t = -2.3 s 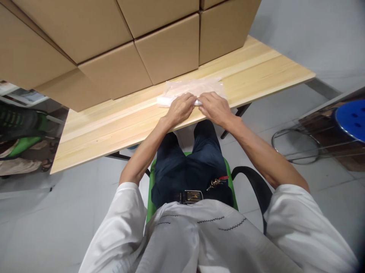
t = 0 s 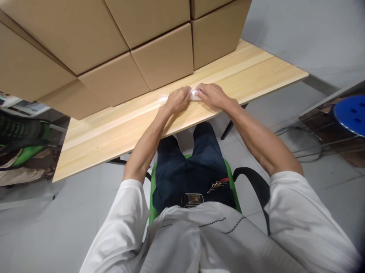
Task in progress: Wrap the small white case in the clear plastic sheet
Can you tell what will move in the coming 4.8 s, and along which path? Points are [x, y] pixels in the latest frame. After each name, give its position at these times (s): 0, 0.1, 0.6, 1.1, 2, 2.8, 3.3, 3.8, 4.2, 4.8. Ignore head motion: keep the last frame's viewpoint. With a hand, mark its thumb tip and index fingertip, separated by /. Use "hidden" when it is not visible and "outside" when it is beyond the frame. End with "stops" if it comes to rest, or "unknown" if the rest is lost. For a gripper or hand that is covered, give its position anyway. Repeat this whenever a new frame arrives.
clear plastic sheet: [193, 95] [193, 95] [192, 92] [191, 93] [188, 95] [179, 89] [178, 88] [166, 92] [168, 90] [177, 98]
small white case: [194, 96] [194, 95] [194, 93] [194, 93] [190, 95] [179, 88] [178, 87] [165, 91] [167, 90] [178, 95]
left hand: [192, 92]/[192, 93] [191, 90]/[190, 92] [193, 95]/[194, 87] [192, 96]/[193, 87] [185, 97]/[183, 97] [180, 93]/[182, 84] [189, 89]/[187, 91] unknown
right hand: [194, 92]/[192, 93] [194, 89]/[194, 94] [192, 84]/[195, 90] [191, 94]/[195, 91] [196, 103]/[190, 88] [182, 100]/[180, 77] [178, 96]/[178, 76] [172, 107]/[169, 92] [175, 112]/[170, 98] [181, 94]/[184, 83]

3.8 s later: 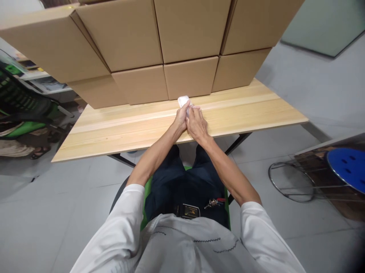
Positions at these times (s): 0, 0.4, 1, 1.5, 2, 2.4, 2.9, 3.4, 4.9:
clear plastic sheet: [184, 103] [187, 103] [193, 111] [193, 114] [194, 115] [196, 114] [192, 116] [194, 125] [196, 125]
small white case: [184, 102] [186, 102] [195, 109] [195, 113] [195, 115] [196, 114] [192, 116] hidden [196, 123]
right hand: [187, 118]/[187, 105] [188, 123]/[186, 110] [198, 109]/[201, 100] [192, 113]/[195, 112] [196, 110]/[203, 112] [206, 107]/[205, 110] [195, 115]/[190, 111] [190, 118]/[184, 114] [198, 136]/[191, 127]

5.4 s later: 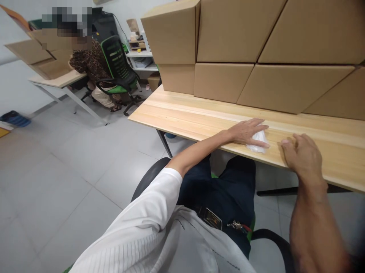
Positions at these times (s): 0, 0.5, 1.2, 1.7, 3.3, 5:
clear plastic sheet: [258, 141] [254, 133] [257, 138] [292, 143] [292, 143] [255, 142]
small white case: [258, 140] [254, 133] [258, 138] [297, 144] [297, 144] hidden
left hand: [266, 145]/[268, 126] [255, 105]/[260, 99] [257, 124]/[258, 125] [264, 118]/[265, 109] unknown

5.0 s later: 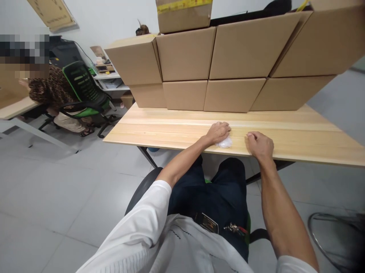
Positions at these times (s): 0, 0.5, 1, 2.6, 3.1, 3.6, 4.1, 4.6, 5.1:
left hand: [227, 132]/[229, 133] [227, 131]/[232, 131] [228, 134]/[230, 116] [230, 136]/[230, 123] [231, 136]/[230, 123] [230, 137]/[227, 119] [230, 137]/[230, 125] stops
right hand: [250, 134]/[247, 134] [247, 135]/[246, 135] [236, 133]/[229, 129] [226, 123]/[227, 123] [229, 124]/[227, 121] unknown

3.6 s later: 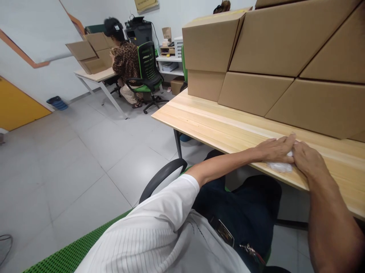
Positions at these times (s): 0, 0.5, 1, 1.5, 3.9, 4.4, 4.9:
clear plastic sheet: [282, 164] [282, 164] [282, 164] [282, 164] [275, 154] [267, 148] [266, 149]
small white case: hidden hidden hidden hidden [276, 152] [268, 147] [268, 146]
left hand: [292, 159]/[298, 136] [291, 159]/[298, 144] [292, 160]/[298, 144] [290, 161]/[302, 145] [269, 148]/[279, 142] [279, 139]/[274, 142] [276, 120]/[279, 131]

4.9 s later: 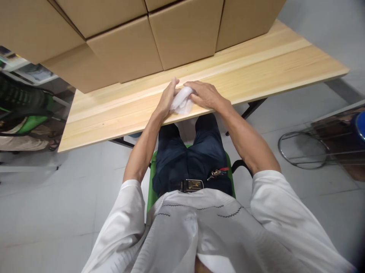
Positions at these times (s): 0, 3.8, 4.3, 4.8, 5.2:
clear plastic sheet: [182, 101] [187, 83] [188, 83] [187, 86] [186, 86]
small white case: [182, 98] [191, 81] [191, 83] [192, 84] [195, 84]
left hand: [167, 74]/[180, 80] [187, 73]/[184, 82] [187, 76]/[185, 82] unknown
right hand: [187, 96]/[182, 86] [193, 77]/[193, 70] [190, 85]/[184, 81] [194, 86]/[187, 81] [197, 85]/[195, 77]

